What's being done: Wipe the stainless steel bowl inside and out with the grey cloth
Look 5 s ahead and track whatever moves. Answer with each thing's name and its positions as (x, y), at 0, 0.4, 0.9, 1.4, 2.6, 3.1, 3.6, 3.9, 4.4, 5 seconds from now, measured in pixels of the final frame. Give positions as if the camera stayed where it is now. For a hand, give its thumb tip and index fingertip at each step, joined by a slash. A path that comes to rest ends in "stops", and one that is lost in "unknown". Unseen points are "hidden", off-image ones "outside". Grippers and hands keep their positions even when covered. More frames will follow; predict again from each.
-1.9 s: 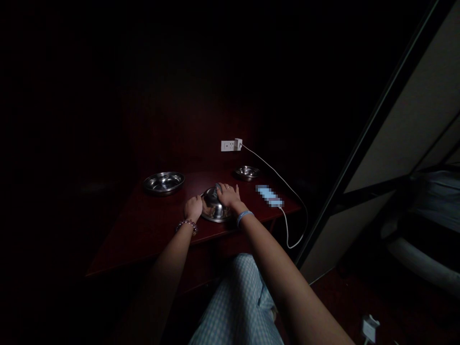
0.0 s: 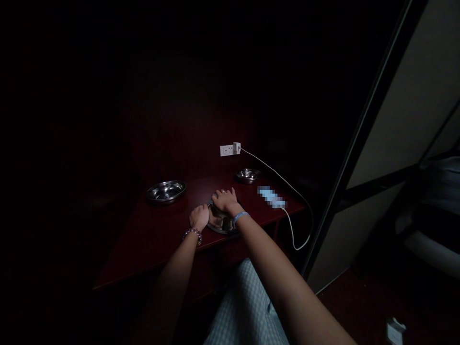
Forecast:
stainless steel bowl: (222, 217) (223, 218) (220, 209) (218, 207) stops
grey cloth: (216, 196) (221, 197) (230, 199) (232, 203) (205, 192) (214, 194) (223, 195) (211, 196) (223, 192) (217, 192)
left hand: (204, 205)/(207, 211) (204, 205)/(207, 211) (197, 204)/(202, 208) stops
right hand: (212, 194)/(214, 194) (218, 193)/(221, 193) (229, 195)/(229, 190) (223, 210)/(231, 199) (200, 204)/(197, 198) (222, 192)/(221, 186) (220, 205)/(219, 194) (206, 208)/(204, 197) (218, 198)/(215, 188) (212, 198)/(217, 185)

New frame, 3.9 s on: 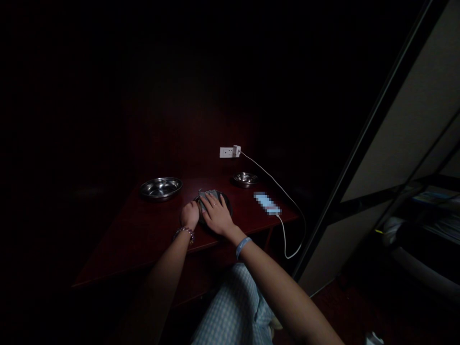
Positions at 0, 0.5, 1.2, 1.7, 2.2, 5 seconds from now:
stainless steel bowl: (213, 208) (212, 208) (212, 207) (212, 207) (212, 207) (199, 193)
grey cloth: (208, 196) (220, 193) (214, 193) (212, 194) (207, 197) (215, 191)
left hand: (192, 202)/(198, 207) (192, 201)/(198, 206) (192, 201)/(197, 207) (192, 201)/(197, 207) (191, 202)/(197, 207) (178, 184)/(183, 190)
right hand: (202, 208)/(200, 196) (214, 199)/(212, 189) (208, 199)/(214, 186) (209, 199)/(209, 188) (204, 205)/(204, 192) (217, 179)/(210, 178)

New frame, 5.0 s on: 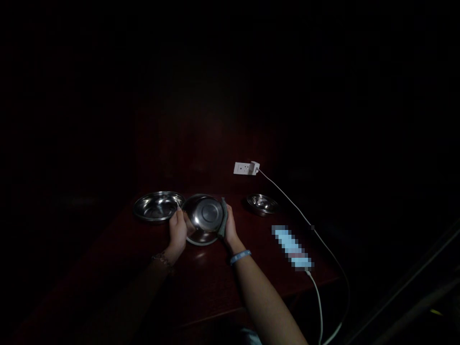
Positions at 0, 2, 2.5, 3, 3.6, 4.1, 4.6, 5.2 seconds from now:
stainless steel bowl: (203, 219) (205, 218) (202, 220) (203, 216) (211, 201) (205, 202) (205, 206) (208, 213)
grey cloth: (224, 218) (232, 214) (224, 217) (225, 215) (229, 211) (221, 214) (224, 215) (229, 216)
left hand: (179, 206)/(184, 214) (183, 202)/(184, 211) (180, 203)/(182, 208) (181, 205)/(184, 206) (193, 207)/(198, 206) (184, 206)/(191, 206) (182, 204)/(188, 206) (185, 206)/(191, 208)
right hand: (228, 204)/(220, 200) (233, 202)/(224, 209) (223, 201)/(215, 208) (226, 200)/(216, 205) (232, 199)/(220, 201) (222, 202)/(214, 206) (228, 203)/(218, 207) (231, 202)/(223, 207)

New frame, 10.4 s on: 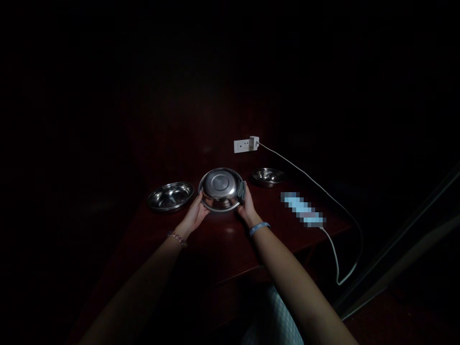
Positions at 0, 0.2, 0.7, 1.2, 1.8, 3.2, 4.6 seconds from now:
left hand: (202, 193)/(208, 190) (201, 191)/(205, 189) (194, 190)/(198, 186) (194, 192)/(200, 186) (200, 194)/(204, 191) (201, 194)/(201, 194) (199, 194)/(202, 194)

